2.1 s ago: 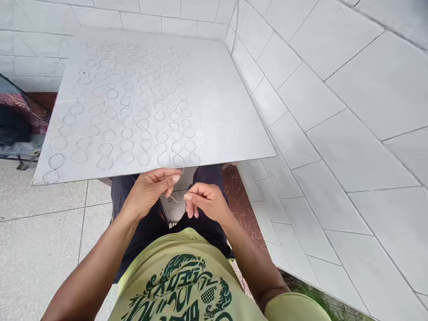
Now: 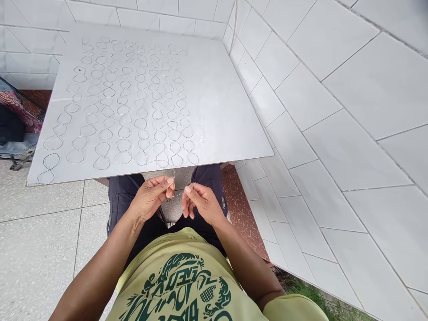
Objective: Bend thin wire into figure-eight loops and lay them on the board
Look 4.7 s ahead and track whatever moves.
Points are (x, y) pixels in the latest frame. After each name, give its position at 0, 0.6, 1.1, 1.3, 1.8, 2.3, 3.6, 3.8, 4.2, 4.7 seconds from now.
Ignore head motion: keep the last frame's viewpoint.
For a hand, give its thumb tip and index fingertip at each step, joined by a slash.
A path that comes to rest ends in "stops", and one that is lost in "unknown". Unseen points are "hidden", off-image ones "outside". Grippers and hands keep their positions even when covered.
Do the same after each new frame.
thin bent wire piece: (174, 183) (183, 193) (182, 188) (176, 183) (175, 185) (176, 182) (180, 176) stops
left hand: (174, 179)/(174, 190) (183, 193)/(179, 200) (181, 186)/(178, 195) (174, 176)/(174, 186) (175, 171)/(175, 180) (180, 167)/(178, 177) (170, 180)/(170, 176) (168, 198)/(170, 202) (168, 205)/(169, 212) (169, 206)/(171, 213)
right hand: (187, 187)/(185, 198) (181, 178)/(172, 178) (185, 172)/(177, 171) (197, 169)/(191, 181) (189, 186)/(185, 193) (192, 186)/(182, 186) (197, 181)/(188, 186) (197, 182)/(188, 187) stops

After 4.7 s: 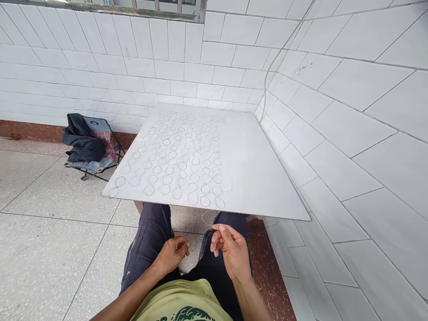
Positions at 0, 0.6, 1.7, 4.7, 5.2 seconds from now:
thin bent wire piece: (209, 215) (227, 197) (251, 163) hidden hidden
left hand: (190, 243)/(190, 252) (167, 227)/(170, 231) (164, 212)/(164, 212) unknown
right hand: (222, 227)/(214, 228) (239, 212)/(231, 212) (260, 171)/(254, 176) (235, 124)/(238, 120) (222, 124)/(223, 125)

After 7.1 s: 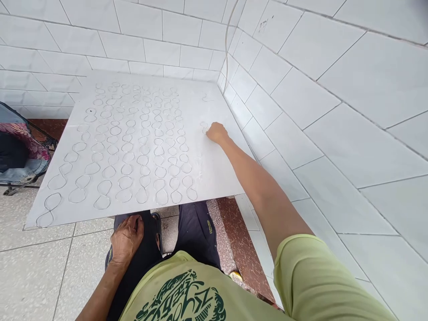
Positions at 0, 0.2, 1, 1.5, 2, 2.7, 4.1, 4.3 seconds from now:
thin bent wire piece: hidden (203, 127) (206, 126) (191, 114) (196, 125) (212, 154) (182, 202) (182, 204)
left hand: (139, 219)/(139, 216) (139, 219)/(138, 216) (140, 218)/(139, 216) (140, 220)/(140, 217) (141, 217)/(140, 215) (178, 200)/(173, 181) (176, 193)/(176, 197) (174, 197)/(170, 206)

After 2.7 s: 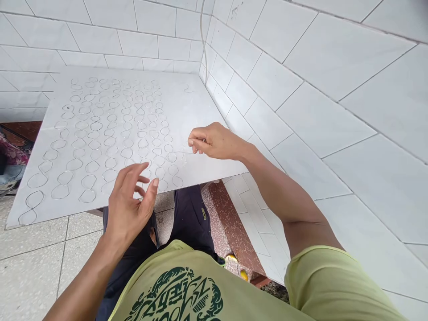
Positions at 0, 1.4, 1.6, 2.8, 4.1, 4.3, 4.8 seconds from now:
thin bent wire piece: (189, 139) (164, 187) (165, 190) (158, 197) (169, 202) (166, 198) (159, 198)
left hand: (157, 183)/(152, 166) (157, 178)/(158, 183) (157, 183)/(154, 192) (150, 191)/(152, 195) (161, 199)/(161, 207) (156, 193)/(158, 199) (157, 194)/(156, 188)
right hand: (192, 143)/(194, 151) (169, 188)/(171, 196) (169, 188)/(171, 197) (173, 183)/(172, 191) (168, 184)/(165, 176) (174, 189)/(173, 193) (169, 197)/(163, 205)

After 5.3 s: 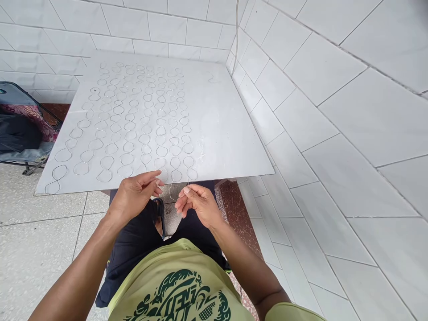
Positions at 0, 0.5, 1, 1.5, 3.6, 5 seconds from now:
thin bent wire piece: (173, 190) (175, 189) (178, 184) (176, 184) (215, 98) (210, 77)
left hand: (160, 181)/(162, 173) (153, 181)/(159, 170) (168, 176)/(167, 169) (176, 178)/(177, 179) unknown
right hand: (186, 188)/(180, 197) (188, 187)/(183, 196) (192, 182)/(184, 189) (186, 187)/(179, 192) (219, 95)/(219, 94) (188, 88)/(183, 81)

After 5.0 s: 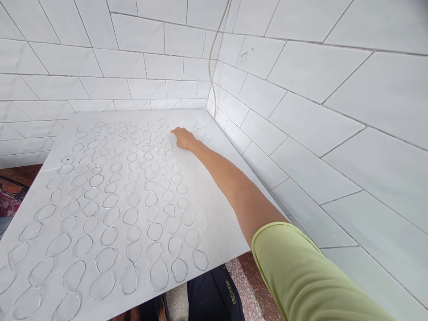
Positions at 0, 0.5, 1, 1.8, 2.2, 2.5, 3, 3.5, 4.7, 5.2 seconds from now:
thin bent wire piece: hidden (168, 126) (187, 149) (215, 190) (215, 193) (215, 193) (223, 209) (217, 293) (203, 311) (200, 315)
right hand: (178, 140)/(171, 134) (172, 134)/(166, 128) (195, 164)/(185, 156) (222, 196)/(224, 196) (225, 197)/(223, 197) (226, 200)/(222, 200) (236, 221)/(233, 223) (225, 286)/(217, 290) (208, 297)/(201, 298) (211, 302)/(202, 299)

